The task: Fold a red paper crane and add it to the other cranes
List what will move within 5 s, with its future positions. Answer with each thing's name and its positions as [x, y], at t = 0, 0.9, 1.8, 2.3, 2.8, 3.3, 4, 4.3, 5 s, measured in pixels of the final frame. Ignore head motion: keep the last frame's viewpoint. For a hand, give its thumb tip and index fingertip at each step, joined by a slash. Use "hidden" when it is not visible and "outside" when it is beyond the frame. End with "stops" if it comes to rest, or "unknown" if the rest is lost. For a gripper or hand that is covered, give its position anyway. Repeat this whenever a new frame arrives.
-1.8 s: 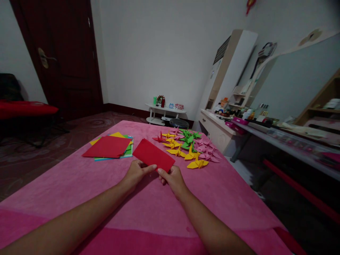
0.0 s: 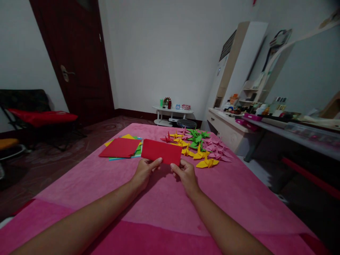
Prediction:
folded red paper sheet: [161, 152] [174, 162] [178, 174] [176, 180] [174, 182] [174, 181] [174, 182] [174, 184] [166, 155]
left hand: [161, 160]/[160, 162] [163, 158]/[161, 161] [167, 165]/[165, 167] [166, 160]/[165, 166] [166, 161]/[167, 166] [167, 161]/[167, 167] [167, 161]/[166, 168] [169, 164]/[169, 166] [152, 151]/[152, 152]
right hand: [172, 164]/[172, 167] [179, 154]/[177, 149] [175, 157]/[176, 159] [171, 163]/[171, 166] [170, 164]/[169, 167] [171, 161]/[170, 161] [172, 161]/[171, 165] [173, 161]/[172, 165] [185, 150]/[186, 146]

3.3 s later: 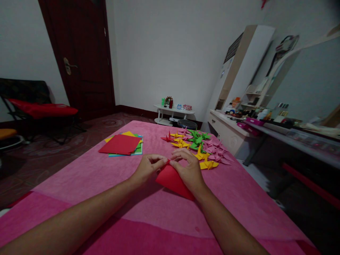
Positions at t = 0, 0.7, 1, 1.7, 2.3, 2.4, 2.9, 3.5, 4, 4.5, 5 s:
folded red paper sheet: [174, 181] [175, 182] [175, 184] [168, 154] [169, 156] [169, 157] [170, 156] [171, 157] [171, 160] [169, 171] [166, 164]
left hand: [168, 161]/[168, 167] [168, 161]/[167, 168] [170, 163]/[170, 166] [153, 150]/[153, 150] [154, 150]/[154, 151] [154, 151]/[154, 151] [155, 151]/[153, 151] [156, 152]/[155, 153] [156, 153]/[154, 153] [157, 163]/[153, 163] [154, 153]/[150, 155]
right hand: [172, 161]/[172, 161] [174, 161]/[173, 165] [175, 161]/[173, 164] [187, 150]/[188, 147] [187, 151]/[189, 151] [187, 151]/[189, 151] [188, 152]/[188, 151] [190, 151]/[190, 153] [190, 153]/[190, 156] [184, 165]/[187, 165] [183, 162]/[184, 158]

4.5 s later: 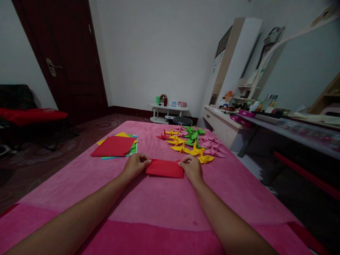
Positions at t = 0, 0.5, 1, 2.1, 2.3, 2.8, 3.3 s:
folded red paper sheet: [165, 169] [161, 162] [148, 166] [137, 182] [139, 182] [145, 190] [160, 181]
left hand: [152, 162]/[149, 163] [148, 152]/[145, 154] [144, 148]/[143, 148] [151, 156]/[148, 157] [152, 156]/[148, 156] [158, 160]/[155, 161] [157, 154]/[154, 161]
right hand: [180, 162]/[183, 161] [178, 159]/[180, 154] [162, 173]/[160, 167] [141, 203]/[142, 201] [139, 201]/[141, 200] [151, 171]/[154, 178] [163, 162]/[165, 167]

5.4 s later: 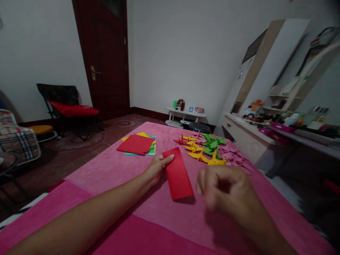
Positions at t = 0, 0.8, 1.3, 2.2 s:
folded red paper sheet: [177, 173] [183, 189] [184, 189] [194, 225]
left hand: [174, 157]/[175, 160] [185, 168]/[186, 169] [186, 169]/[188, 172] [184, 192]/[175, 196]
right hand: [201, 190]/[208, 199] [190, 163]/[192, 171] [191, 165]/[195, 172] [187, 181]/[185, 187]

